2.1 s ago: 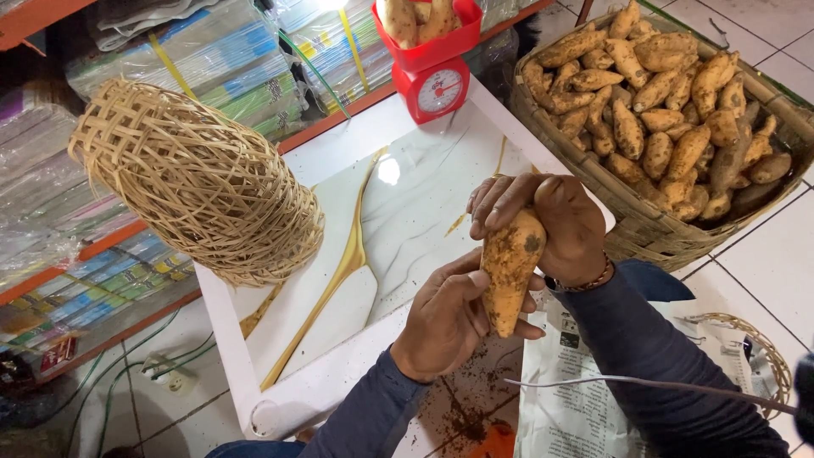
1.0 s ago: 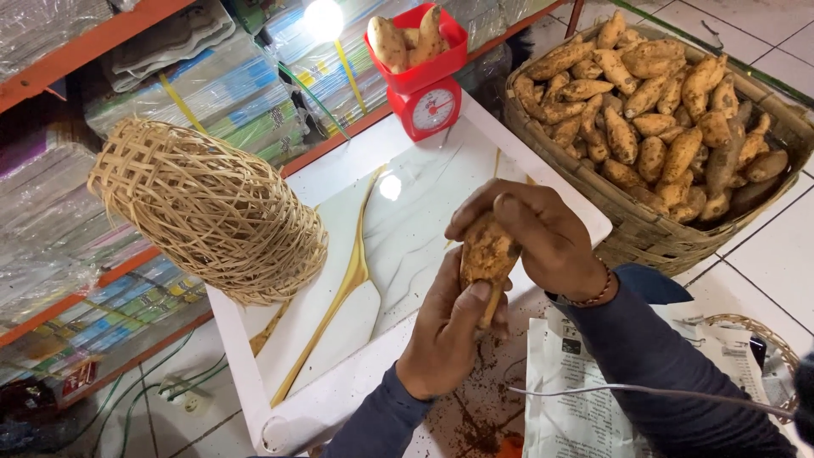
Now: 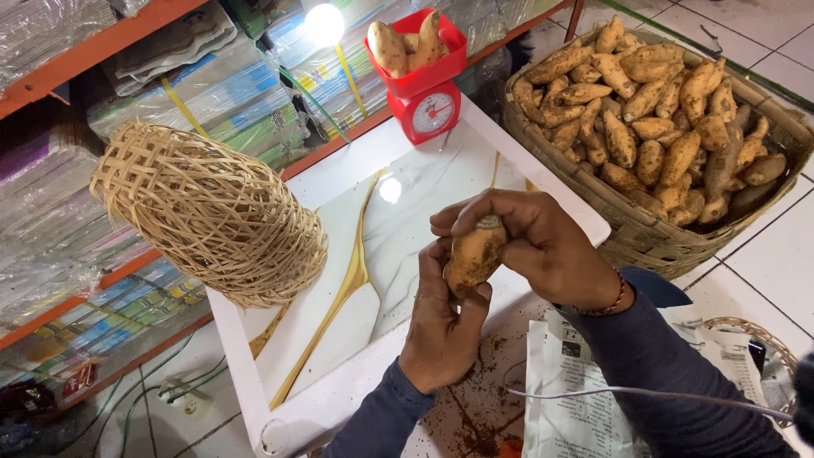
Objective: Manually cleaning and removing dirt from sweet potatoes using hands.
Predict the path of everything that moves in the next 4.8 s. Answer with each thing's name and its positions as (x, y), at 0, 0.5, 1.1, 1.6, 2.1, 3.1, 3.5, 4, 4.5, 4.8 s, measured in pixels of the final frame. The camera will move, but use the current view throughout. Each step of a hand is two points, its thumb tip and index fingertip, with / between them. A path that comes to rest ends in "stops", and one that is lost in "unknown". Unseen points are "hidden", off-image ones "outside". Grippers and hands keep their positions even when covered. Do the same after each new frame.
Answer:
dirt-speckled orange sweet potato: (473, 258) (476, 263) (468, 275) (466, 277) (465, 271) (455, 281) (454, 286) (466, 279) (470, 272) (470, 268)
left hand: (475, 285)/(466, 247) (478, 290)/(469, 234) (467, 296)/(485, 263) (466, 297)/(488, 256) (445, 278)/(476, 252) (426, 262)/(473, 258) (425, 258)/(481, 281) (453, 271)/(487, 265) (461, 267)/(493, 288) (475, 309)/(494, 284)
right hand: (505, 251)/(456, 232) (499, 211)/(450, 245) (480, 241)/(437, 272) (473, 248)/(438, 269) (483, 275)/(428, 226) (461, 232)/(419, 233) (458, 217)/(423, 237) (474, 202)/(427, 232) (466, 206)/(438, 216) (467, 205)/(434, 219)

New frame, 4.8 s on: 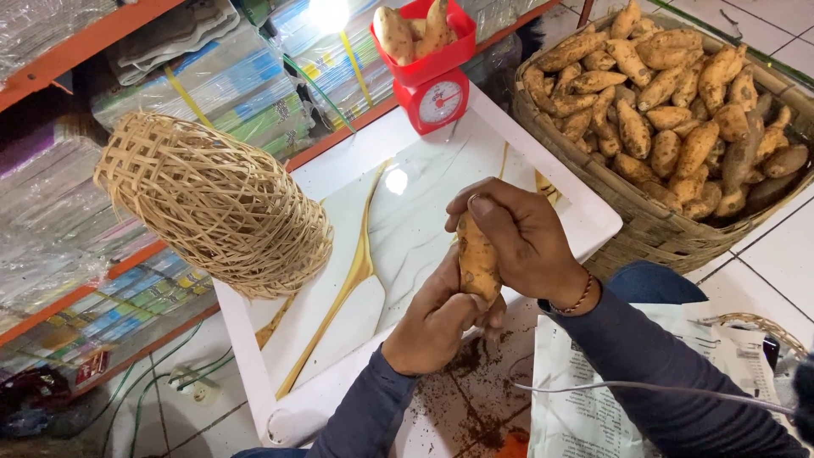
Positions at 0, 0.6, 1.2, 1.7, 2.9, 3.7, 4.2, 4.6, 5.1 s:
dirt-speckled orange sweet potato: (478, 261) (474, 262) (496, 255) (500, 254) (506, 252) (506, 253) (500, 244) stops
left hand: (482, 302)/(502, 277) (462, 270)/(495, 263) (478, 286)/(506, 249) (483, 305)/(511, 271) (490, 312)/(525, 279) (491, 320)/(520, 264) (488, 302)/(513, 267) (485, 301)/(510, 264) (479, 277)/(479, 252)
right hand: (476, 195)/(441, 210) (470, 199)/(442, 212) (507, 191)/(463, 216) (509, 189)/(477, 227) (517, 179)/(481, 218) (518, 175)/(479, 217) (508, 172)/(479, 207) stops

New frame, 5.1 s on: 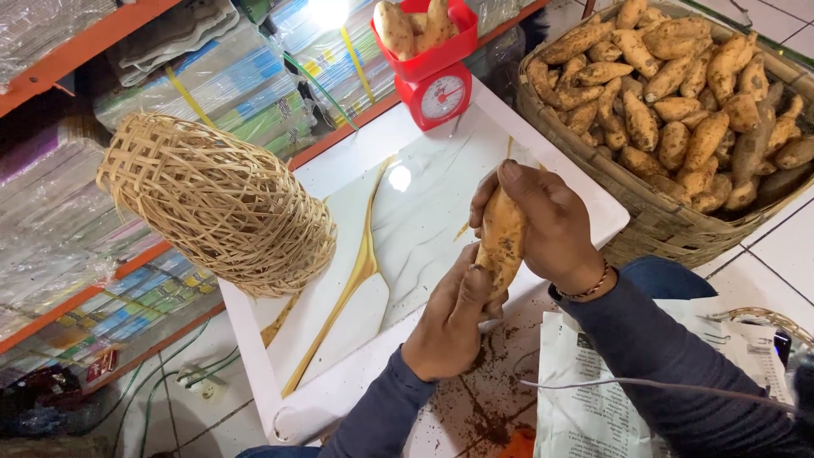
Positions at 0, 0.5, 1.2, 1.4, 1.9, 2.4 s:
left hand: (481, 275)/(482, 250) (498, 299)/(514, 257) (478, 276)/(471, 247) (494, 285)/(498, 246) (468, 260)/(504, 263) (498, 275)/(503, 253)
right hand: (505, 165)/(480, 204) (506, 167)/(484, 203) (506, 171)/(481, 202) (505, 168)/(481, 201) (522, 168)/(474, 212) (469, 243)/(456, 197)

